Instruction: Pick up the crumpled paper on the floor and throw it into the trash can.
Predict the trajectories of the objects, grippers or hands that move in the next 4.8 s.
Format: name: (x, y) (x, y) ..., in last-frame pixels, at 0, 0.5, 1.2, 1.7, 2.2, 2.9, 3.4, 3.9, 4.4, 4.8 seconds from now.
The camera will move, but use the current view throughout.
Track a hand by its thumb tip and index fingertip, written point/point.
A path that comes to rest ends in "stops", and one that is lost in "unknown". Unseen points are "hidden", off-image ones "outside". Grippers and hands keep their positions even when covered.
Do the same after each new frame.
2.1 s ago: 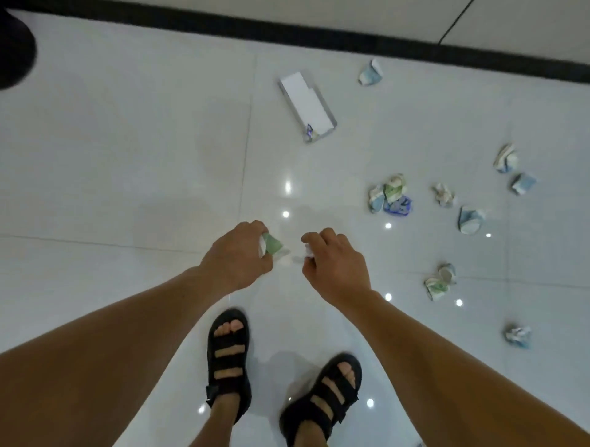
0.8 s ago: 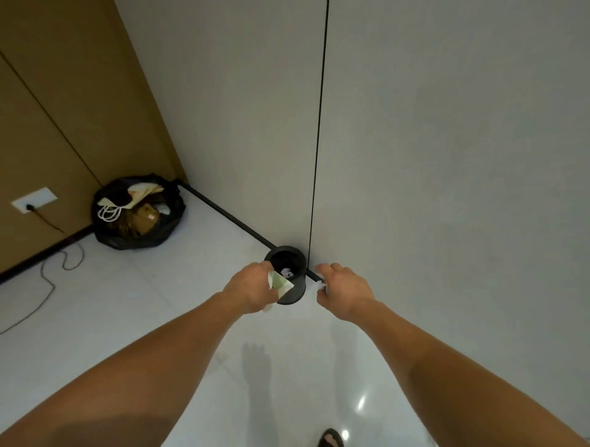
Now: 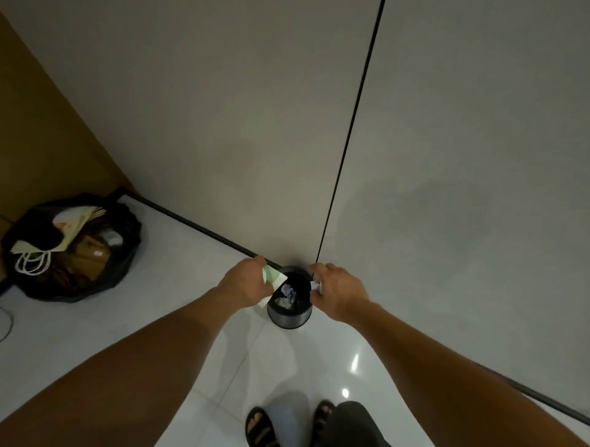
crushed green and white paper cup: (274, 278) (285, 269) hidden hidden hidden hidden hidden hidden hidden hidden
small crumpled whitish paper: (316, 286) (302, 280) hidden hidden hidden hidden hidden hidden hidden hidden
left hand: (271, 286)/(263, 264) (284, 272)/(280, 261) (284, 274)/(284, 262) (326, 253)/(335, 234) (481, 372)/(506, 337) outside outside outside (517, 424)/(514, 403) (502, 412)/(499, 393)
right hand: (309, 284)/(310, 264) (299, 279)/(303, 268) (294, 288)/(308, 280) (344, 278)/(368, 272) outside outside outside outside (531, 434)/(541, 418) (511, 413)/(521, 400)

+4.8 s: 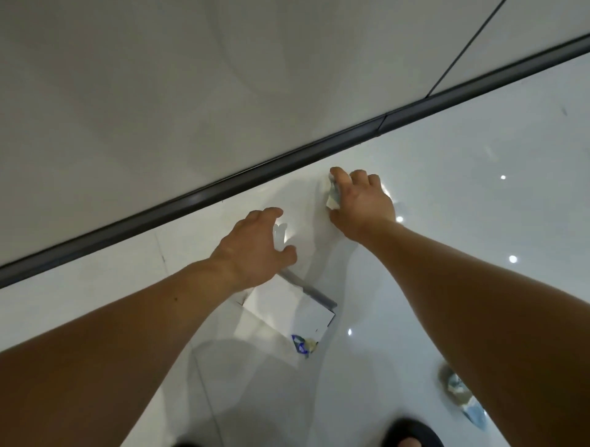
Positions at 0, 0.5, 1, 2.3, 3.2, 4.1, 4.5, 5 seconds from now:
white cardboard box: (284, 304) (284, 304) (259, 288) hidden hidden outside hidden hidden
crushed blue and white paper cup: (334, 192) (251, 265) (181, 310) hidden hidden hidden hidden hidden
left hand: (294, 245)/(280, 205) (269, 271)/(259, 251) (191, 323)/(182, 291) unknown
right hand: (335, 210)/(336, 168) (247, 316)/(271, 230) (245, 310)/(264, 247) unknown

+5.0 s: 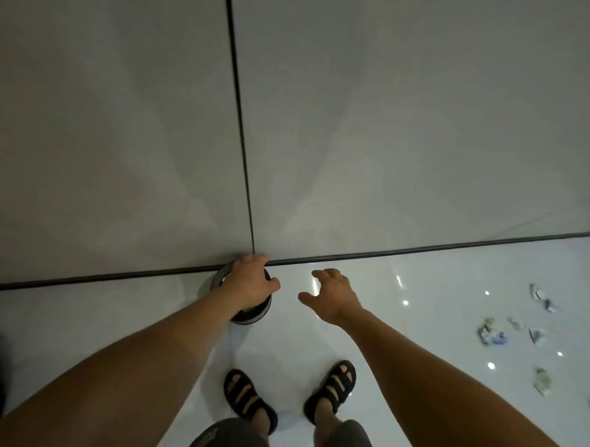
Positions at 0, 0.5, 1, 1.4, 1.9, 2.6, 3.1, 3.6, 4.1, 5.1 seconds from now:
crumpled green and white paper cup: (490, 325) (490, 325) (490, 325) (490, 325) (490, 325) (490, 325) (490, 325) (490, 324) (488, 305) (553, 273)
crumpled blue and white paper cup: (485, 335) (485, 335) (485, 335) (485, 335) (485, 335) (485, 335) (485, 335) (485, 335) (485, 335) (573, 291)
left hand: (277, 279)/(266, 259) (486, 335)/(464, 286) outside outside outside outside (523, 323)/(509, 311) (491, 320)/(478, 311) (493, 308)/(487, 304) (559, 277)/(551, 272)
right hand: (300, 291)/(315, 268) (523, 387)/(534, 357) outside outside outside outside (524, 330)/(526, 328) (489, 326)/(493, 321) (491, 329)/(498, 317) (573, 299)/(566, 281)

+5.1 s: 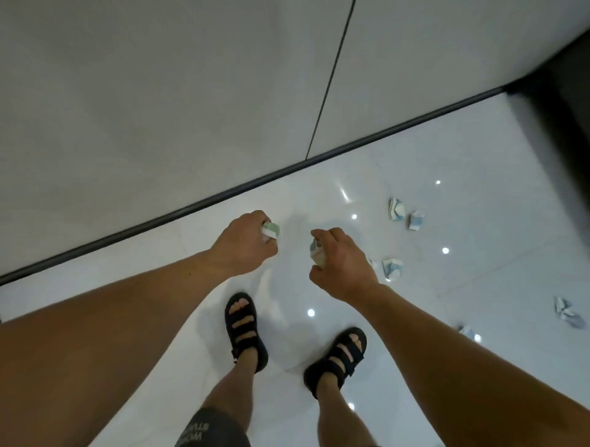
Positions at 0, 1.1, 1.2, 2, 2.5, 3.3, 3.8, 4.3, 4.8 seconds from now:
crumpled green and white paper cup: (270, 230) hidden hidden hidden hidden outside hidden hidden hidden
crumpled blue and white paper cup: (317, 251) hidden hidden hidden hidden outside hidden hidden hidden

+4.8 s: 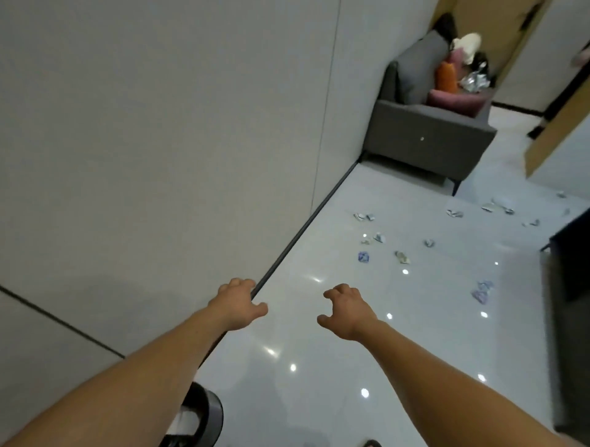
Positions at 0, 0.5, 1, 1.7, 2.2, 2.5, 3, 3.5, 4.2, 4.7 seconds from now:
small twisted lilac paper: (486, 283) (486, 283) (486, 283) (486, 283) (486, 283) (486, 283) (486, 283) (485, 280) (462, 278) (458, 273)
left hand: (266, 304)/(251, 280) (449, 271)/(431, 245) (487, 240)/(472, 223) (562, 213)/(549, 203) (565, 213)/(550, 207) (551, 221)/(538, 217) (498, 277)/(487, 274) (484, 282)/(474, 277) (465, 279)/(462, 277) (460, 274)/(458, 271)
right hand: (317, 315)/(326, 290) (484, 301)/(487, 279) (522, 265)/(529, 253) outside outside (569, 237)/(570, 234) (506, 281)/(504, 275) (489, 281)/(487, 281) (483, 291)/(483, 287) (482, 286)/(480, 281)

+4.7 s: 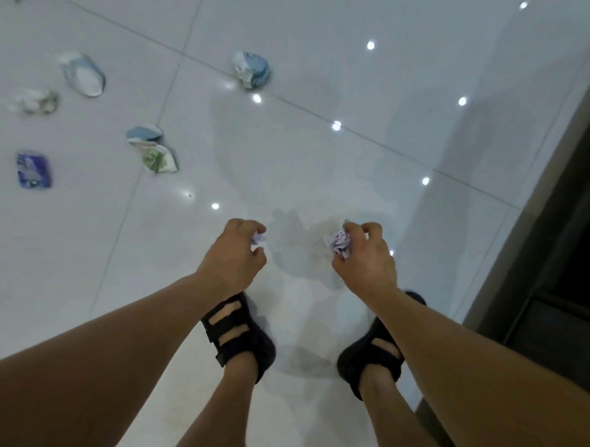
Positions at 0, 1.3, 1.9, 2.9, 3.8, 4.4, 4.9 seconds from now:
small twisted lilac paper: (258, 239) hidden hidden hidden outside outside hidden
crumpled lilac paper ball: (339, 241) hidden hidden hidden outside hidden hidden

